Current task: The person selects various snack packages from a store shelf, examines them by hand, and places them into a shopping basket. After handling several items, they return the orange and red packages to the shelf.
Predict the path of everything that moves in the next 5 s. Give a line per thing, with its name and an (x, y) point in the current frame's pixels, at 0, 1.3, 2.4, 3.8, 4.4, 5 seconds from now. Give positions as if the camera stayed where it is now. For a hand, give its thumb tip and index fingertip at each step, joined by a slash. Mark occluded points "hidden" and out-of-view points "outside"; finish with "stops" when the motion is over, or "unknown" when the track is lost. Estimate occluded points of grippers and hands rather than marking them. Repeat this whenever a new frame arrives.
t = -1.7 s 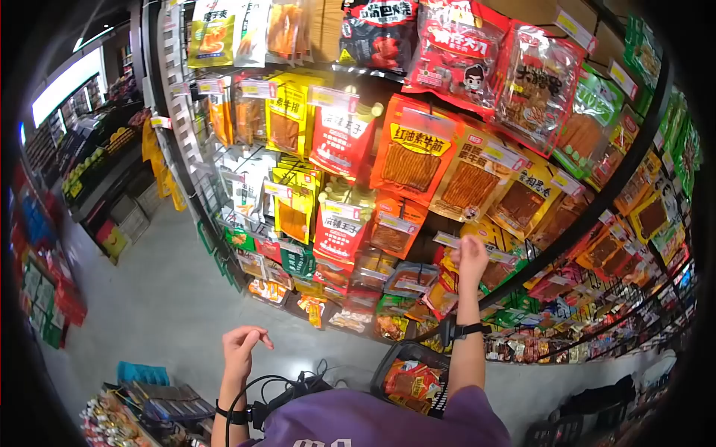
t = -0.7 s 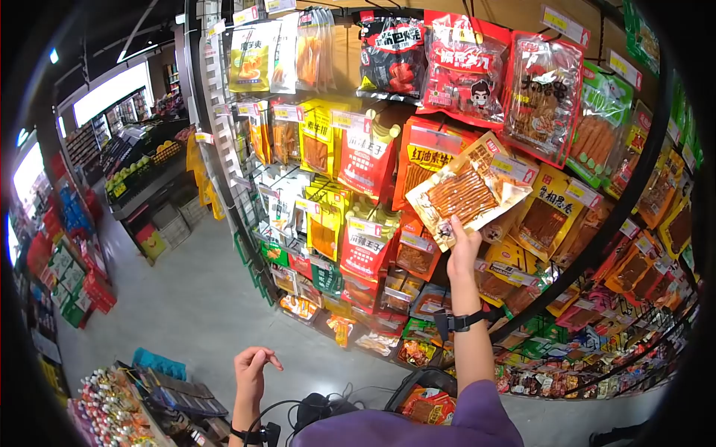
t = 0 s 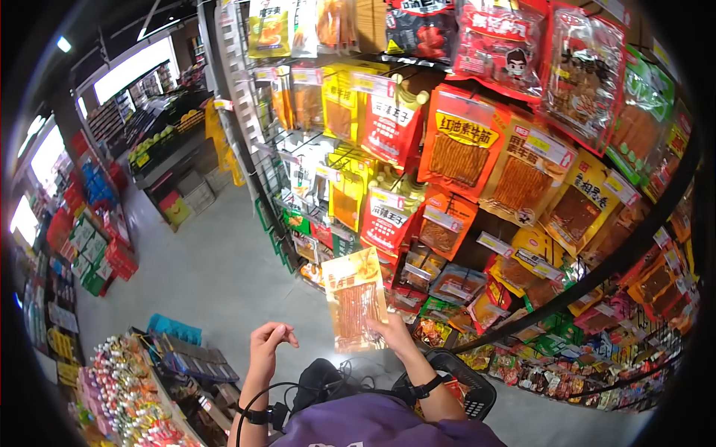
tan snack packet of spicy strips: (356, 299) (379, 326) (352, 312) (344, 294) (318, 285) (369, 285)
left hand: (282, 326)/(291, 331) (311, 326)/(318, 328) (339, 351)/(339, 342) (335, 347)/(334, 340) (329, 338)/(328, 330) (343, 360)/(349, 334)
right hand: (367, 322)/(367, 317) (392, 342)/(389, 341) (362, 343)/(356, 336) (357, 340)/(356, 334) (354, 340)/(351, 311) (359, 324)/(359, 309)

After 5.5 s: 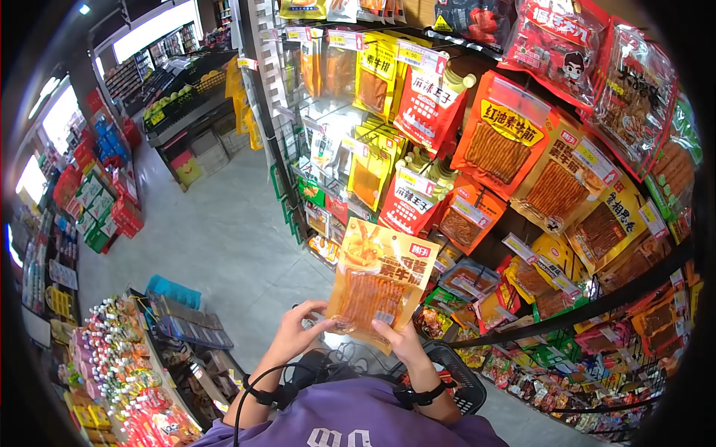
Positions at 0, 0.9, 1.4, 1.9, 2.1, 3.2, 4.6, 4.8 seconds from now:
tan snack packet of spicy strips: (379, 284) (375, 288) (376, 289) (374, 291) (374, 291) (372, 291) (365, 297) (366, 296)
left hand: (331, 322)/(331, 309) (336, 329)/(333, 324) (337, 330)/(333, 325) (335, 332)/(332, 327) (335, 333)/(332, 327) (332, 331)/(330, 325) (328, 337)/(326, 331) (329, 337)/(327, 332)

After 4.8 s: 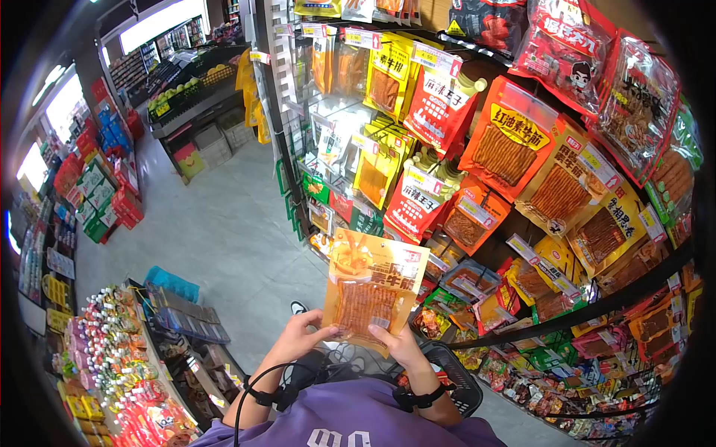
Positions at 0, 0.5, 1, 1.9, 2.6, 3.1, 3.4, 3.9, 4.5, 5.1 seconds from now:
tan snack packet of spicy strips: (374, 291) (382, 289) (377, 285) (373, 285) (402, 291) (433, 368) (438, 377) stops
left hand: (337, 331)/(334, 325) (339, 330)/(335, 327) (339, 330)/(335, 325) (342, 325)/(343, 308) (358, 343)/(367, 331) (354, 338)/(360, 330) (364, 338)/(368, 332) (365, 341)/(371, 333) (366, 342)/(371, 334) (382, 339)/(387, 332)

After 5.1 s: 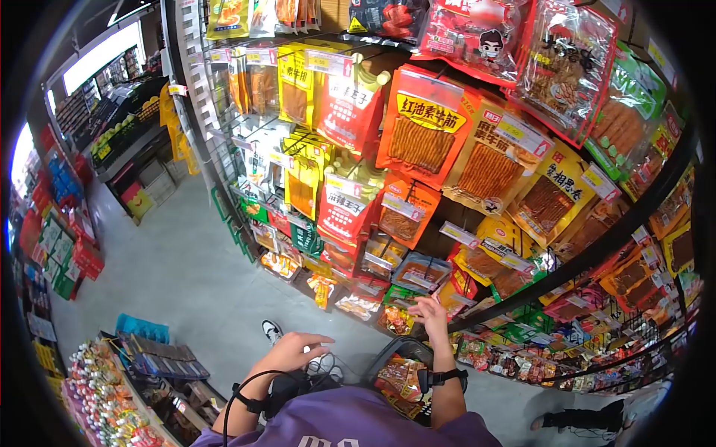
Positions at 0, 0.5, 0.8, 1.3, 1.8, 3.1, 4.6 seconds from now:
orange-red snack packet with yellow label: (426, 126) (426, 126) (426, 126) (424, 127) (420, 126) (409, 155) (321, 273)
left hand: (326, 351)/(331, 343) (319, 349)/(325, 340) (305, 340)/(310, 333) (294, 340)/(297, 335) (278, 336)/(281, 329) (253, 304)/(257, 298) (300, 320)/(301, 311)
right hand: (422, 303)/(416, 300) (462, 224)/(455, 216) (459, 185)/(456, 177) (447, 175)/(450, 166) (433, 168)/(439, 165) (404, 195)/(410, 174) (331, 320)/(332, 293)

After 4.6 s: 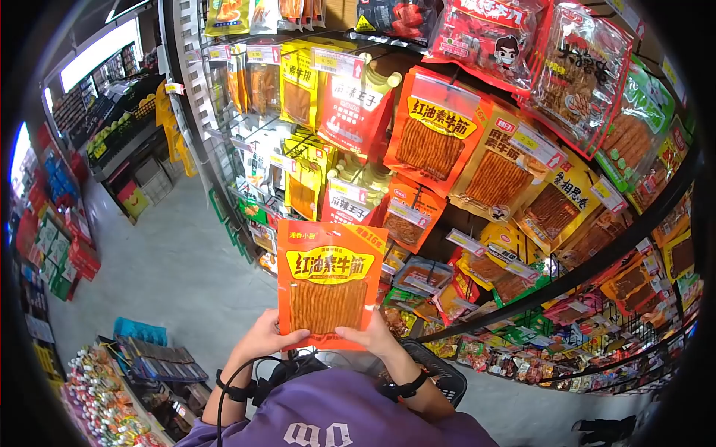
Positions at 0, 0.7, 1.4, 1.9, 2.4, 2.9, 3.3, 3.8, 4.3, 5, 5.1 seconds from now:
orange-red snack packet with yellow label: (328, 285) (323, 286) (323, 298) (329, 307) (334, 315) (321, 331) (319, 328) (319, 327) (314, 329) (322, 321) (323, 323)
left hand: (307, 333)/(308, 323) (309, 334)/(307, 326) (315, 347)/(310, 338) (318, 354)/(315, 343) (317, 360)/(317, 346) (303, 364)/(304, 357) (306, 365)/(303, 355) (302, 364)/(300, 357) (302, 365)/(300, 357) (307, 357)/(304, 354) (311, 360)/(308, 356)
right hand: (338, 332)/(338, 304) (330, 327)/(335, 296) (332, 336)/(336, 308) (338, 344)/(337, 317) (344, 345)/(343, 325) (339, 353)/(335, 337) (332, 353)/(332, 339) (329, 350)/(328, 336) (328, 353)/(326, 335) (332, 342)/(329, 328) (329, 341)/(326, 329)

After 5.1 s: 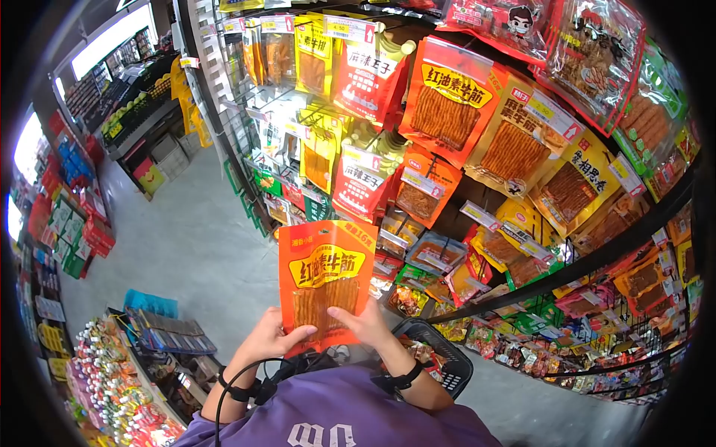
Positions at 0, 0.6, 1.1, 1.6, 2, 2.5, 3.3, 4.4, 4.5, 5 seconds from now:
orange-red snack packet with yellow label: (326, 285) (325, 282) (322, 282) (326, 287) (329, 293) (333, 296) (410, 362) (381, 354) hidden hidden
left hand: (312, 326)/(309, 322) (306, 314)/(306, 313) (304, 317)/(299, 319) (307, 320)/(303, 320) (309, 323)/(308, 321) (304, 331)/(303, 328) (294, 322)/(295, 323) (251, 275)/(255, 276) (241, 265)/(246, 266) (213, 231)/(217, 235)
right hand: (332, 307)/(331, 295) (336, 314)/(335, 297) (334, 312)/(333, 296) (337, 317)/(336, 304) (340, 325)/(339, 308) (348, 323)/(348, 305) (411, 362)/(414, 359) (365, 303)/(363, 303) (351, 290)/(349, 292) (281, 210)/(282, 218)

